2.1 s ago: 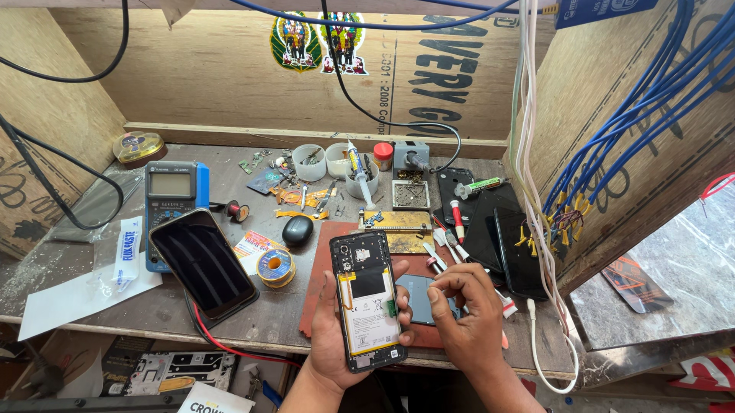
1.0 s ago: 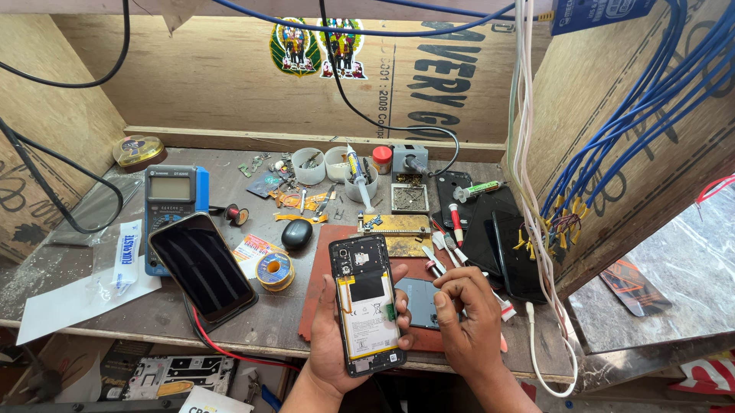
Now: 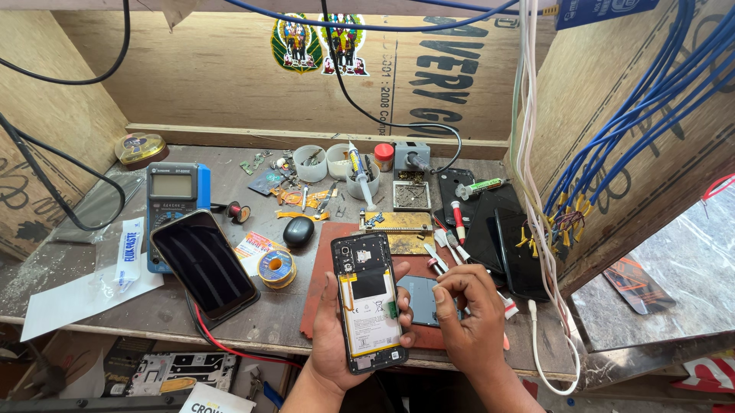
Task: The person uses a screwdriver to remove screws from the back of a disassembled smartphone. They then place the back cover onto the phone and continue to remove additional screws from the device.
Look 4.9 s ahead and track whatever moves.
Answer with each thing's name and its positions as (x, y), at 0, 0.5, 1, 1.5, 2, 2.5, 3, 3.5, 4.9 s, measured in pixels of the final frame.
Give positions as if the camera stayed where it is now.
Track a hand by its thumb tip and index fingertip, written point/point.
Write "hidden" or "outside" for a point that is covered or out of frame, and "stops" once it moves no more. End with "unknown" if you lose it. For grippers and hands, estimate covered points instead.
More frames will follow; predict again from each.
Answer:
opened smartphone with exposed battery: (370, 303) (369, 302) (368, 298) (363, 297) (357, 294) stops
left hand: (322, 271)/(406, 266) (323, 270)/(406, 266) (321, 268)/(401, 262) (315, 266)/(393, 258) (311, 265)/(386, 255) (304, 272)/(370, 250) stops
right hand: (438, 289)/(442, 290) (436, 288)/(436, 284) (432, 285)/(432, 281) (428, 282)/(428, 279) (422, 290)/(422, 281) (408, 324)/(402, 316) (408, 330)/(401, 317) (421, 308)/(411, 294) (433, 302)/(480, 245)

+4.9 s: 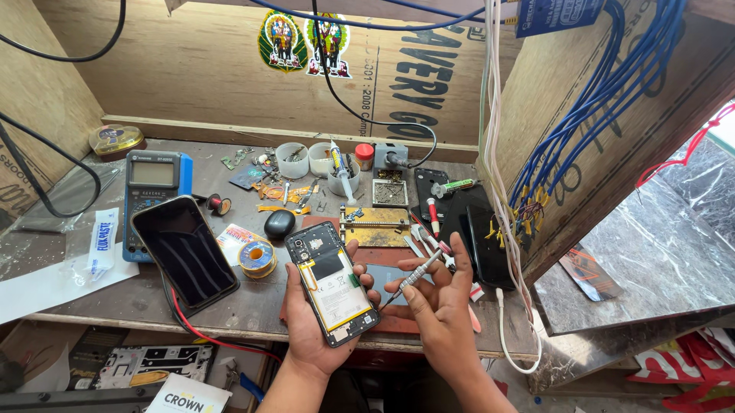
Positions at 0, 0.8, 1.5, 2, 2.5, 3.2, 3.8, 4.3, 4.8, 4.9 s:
silver precision screwdriver: (413, 276) (414, 279) (414, 280) (415, 283) (414, 285) (393, 298) (399, 300) (399, 303) (455, 285) (452, 288)
right hand: (409, 290)/(453, 236) (408, 289)/(449, 242) (408, 290)/(447, 244) (408, 294)/(451, 249) (406, 298)/(446, 251) (391, 306)/(405, 283) (402, 296)/(423, 277) (398, 295)/(411, 283) (442, 307)/(471, 276) (452, 310)/(463, 294)

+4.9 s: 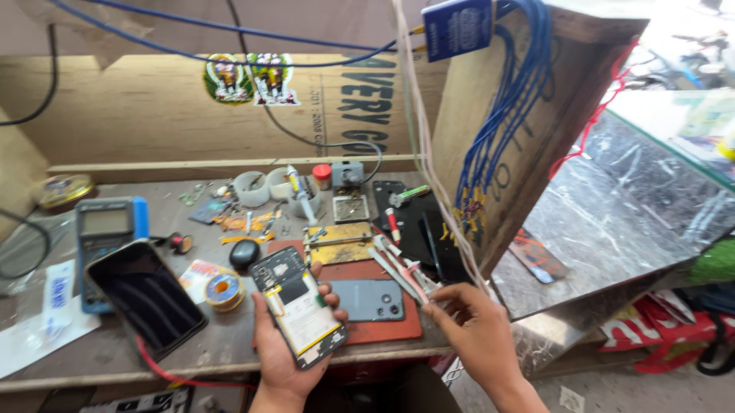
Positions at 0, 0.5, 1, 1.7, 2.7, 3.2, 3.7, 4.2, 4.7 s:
opened smartphone with exposed battery: (297, 307) (297, 311) (287, 319) (264, 368) (280, 336) (297, 312) (318, 316) (319, 321) (313, 324)
blue-grey phone back cover: (363, 299) (363, 299) (348, 300) (331, 268) (349, 294) (336, 337) (366, 334) stops
left hand: (252, 289)/(317, 266) (250, 294)/(316, 268) (234, 304)/(307, 275) (210, 359)/(289, 320) (226, 316)/(296, 289) (317, 328)/(332, 304) (342, 340)/(349, 303) (345, 338)/(345, 291) (340, 332)/(338, 291)
right hand: (424, 310)/(433, 293) (391, 287)/(394, 281) (378, 331)/(357, 276) (348, 296)/(330, 257) (386, 295)/(357, 248) (357, 322)/(317, 306) (367, 300)/(364, 282) (363, 311)/(352, 286) (368, 311)/(367, 282)

